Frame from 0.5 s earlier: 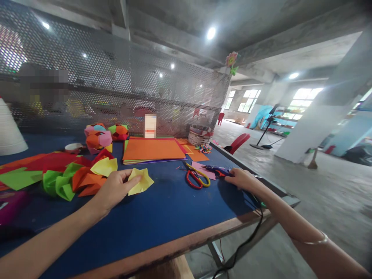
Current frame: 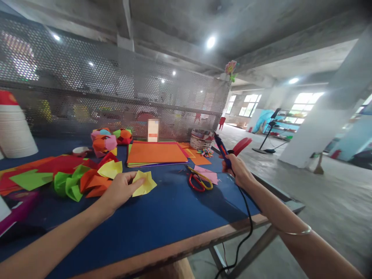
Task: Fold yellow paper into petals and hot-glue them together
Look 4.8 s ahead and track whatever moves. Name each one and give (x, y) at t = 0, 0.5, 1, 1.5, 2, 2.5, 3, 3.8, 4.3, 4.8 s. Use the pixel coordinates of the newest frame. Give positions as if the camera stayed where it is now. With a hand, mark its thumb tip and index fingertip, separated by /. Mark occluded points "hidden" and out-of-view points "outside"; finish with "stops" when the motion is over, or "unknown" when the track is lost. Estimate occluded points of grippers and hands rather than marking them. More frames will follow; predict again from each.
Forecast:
folded yellow paper petal: (144, 183) (141, 181) (137, 181) (138, 183) (139, 184) (139, 184) (139, 184) (139, 183) (136, 180) (135, 178)
blue hot glue gun: (222, 150) (175, 148) (167, 166) (165, 174) (164, 175) (164, 175) (164, 176) (163, 177) (164, 176) (173, 162)
left hand: (153, 183)/(147, 183) (147, 177)/(145, 181) (144, 175)/(141, 182) (145, 177)/(142, 183) (145, 178)/(142, 184) (145, 179)/(142, 185) (145, 178)/(141, 185) (144, 178)/(142, 184) (144, 175)/(140, 181) (143, 173)/(138, 177)
right hand: (223, 154)/(221, 158) (179, 154)/(185, 154) (165, 172)/(168, 181) (162, 181)/(160, 179) (162, 183)/(158, 178) (162, 183)/(158, 178) (162, 183)/(158, 179) (162, 184)/(161, 182) (162, 183)/(161, 183) (170, 168)/(173, 174)

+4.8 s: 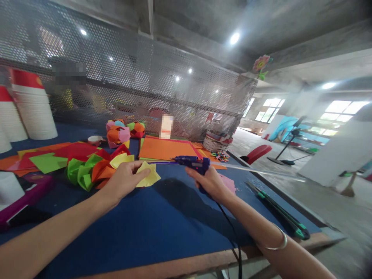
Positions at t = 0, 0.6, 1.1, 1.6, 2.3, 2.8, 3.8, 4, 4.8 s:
folded yellow paper petal: (148, 175) (149, 177) (150, 177) (150, 178) (154, 185) (158, 190) stops
blue hot glue gun: (194, 163) (193, 168) (194, 171) (208, 173) (214, 180) stops
left hand: (157, 171)/(150, 174) (157, 172)/(151, 177) (158, 173)/(152, 177) (158, 173)/(153, 176) (167, 181)/(155, 186) (170, 184)/(161, 190) (168, 187)/(161, 192) stops
right hand: (185, 169)/(188, 175) (192, 169)/(195, 172) (195, 175)/(193, 176) (206, 174)/(214, 182) (176, 171)/(175, 175) (164, 182)/(166, 183) (164, 185)/(165, 187) (165, 185)/(164, 186) (168, 177)/(164, 181)

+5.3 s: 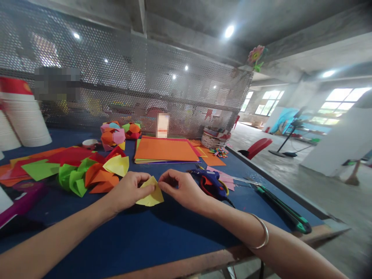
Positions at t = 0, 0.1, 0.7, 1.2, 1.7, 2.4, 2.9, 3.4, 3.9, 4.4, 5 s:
folded yellow paper petal: (151, 192) (152, 194) (153, 194) (153, 193) (152, 194) (150, 184) (157, 188) (155, 193) (157, 191) (154, 188) (149, 186)
left hand: (158, 188)/(154, 192) (159, 189)/(153, 193) (159, 189)/(153, 194) (158, 186)/(153, 192) (158, 186)/(153, 193) (152, 175)/(150, 174) (159, 183)/(159, 177) (158, 184)/(154, 188) (163, 186)/(159, 190) (159, 186)/(156, 188) (153, 181)/(148, 185)
right hand: (159, 184)/(159, 185) (158, 185)/(159, 186) (160, 180)/(161, 185) (161, 186)/(160, 191) (161, 189)/(160, 192) (154, 187)/(163, 195) (164, 183)/(162, 183) (159, 185)/(160, 185) (161, 178)/(162, 183) (214, 179)/(225, 191) (214, 180)/(215, 182)

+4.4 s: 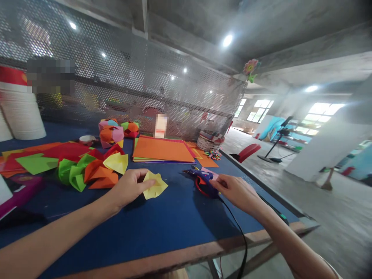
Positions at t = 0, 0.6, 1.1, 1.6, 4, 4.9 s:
folded yellow paper petal: (155, 185) (149, 183) (145, 179) (144, 176) hidden (145, 177)
blue hot glue gun: (203, 177) (204, 172) (174, 157) hidden (181, 171) (211, 178)
left hand: (160, 183)/(156, 185) (154, 179)/(149, 183) (153, 173)/(148, 178) (148, 171)/(146, 177) unknown
right hand: (209, 180)/(218, 190) (209, 180)/(210, 182) (169, 167)/(176, 176) unknown

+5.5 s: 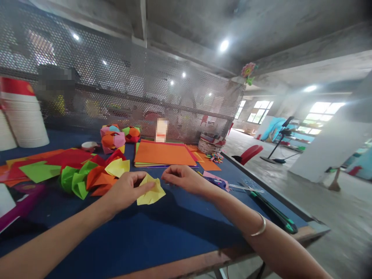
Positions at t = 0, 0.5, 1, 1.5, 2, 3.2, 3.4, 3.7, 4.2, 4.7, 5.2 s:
folded yellow paper petal: (151, 191) (152, 196) (151, 196) (152, 197) (151, 199) (152, 184) (153, 187) (156, 195) stops
left hand: (161, 186)/(152, 191) (161, 189)/(153, 195) (161, 191)/(150, 197) (159, 192)/(148, 197) (156, 192)/(146, 197) (154, 177)/(151, 182) (158, 179)/(156, 181) (161, 187)/(161, 177) (156, 187)/(156, 190) (159, 186)/(157, 189) (159, 186)/(155, 189)
right hand: (161, 178)/(163, 182) (158, 187)/(161, 189) (154, 191)/(158, 193) (160, 189)/(161, 194) (159, 191)/(160, 195) (155, 190)/(161, 200) (159, 186)/(161, 193) (162, 186)/(161, 187) (161, 189)/(161, 186) (164, 184)/(162, 189) (196, 175)/(191, 175)

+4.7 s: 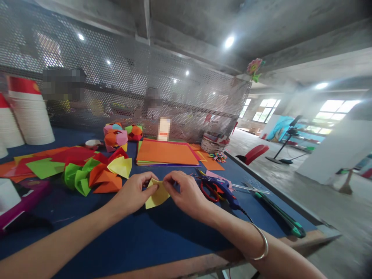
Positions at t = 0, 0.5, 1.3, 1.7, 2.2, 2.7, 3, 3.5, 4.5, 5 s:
folded yellow paper petal: (157, 194) (155, 194) (155, 193) (150, 186) (143, 179) (145, 180) (145, 181) (144, 181) (143, 178) (141, 176)
blue hot glue gun: (219, 184) (219, 184) (224, 181) (198, 158) (176, 169) (175, 171) (174, 173) (175, 173) (176, 172) (191, 170)
left hand: (160, 185)/(159, 188) (160, 185)/(156, 187) (160, 186)/(156, 189) (155, 180)/(152, 183) (148, 176)/(147, 177) (149, 177)/(150, 176) (150, 177)/(150, 178) (152, 178)/(150, 179) (150, 175)/(147, 177) (153, 173)/(145, 174)
right hand: (165, 183)/(164, 188) (199, 174)/(193, 175) (227, 191)/(229, 194) (204, 174)/(197, 173) (171, 177)/(170, 175) unknown

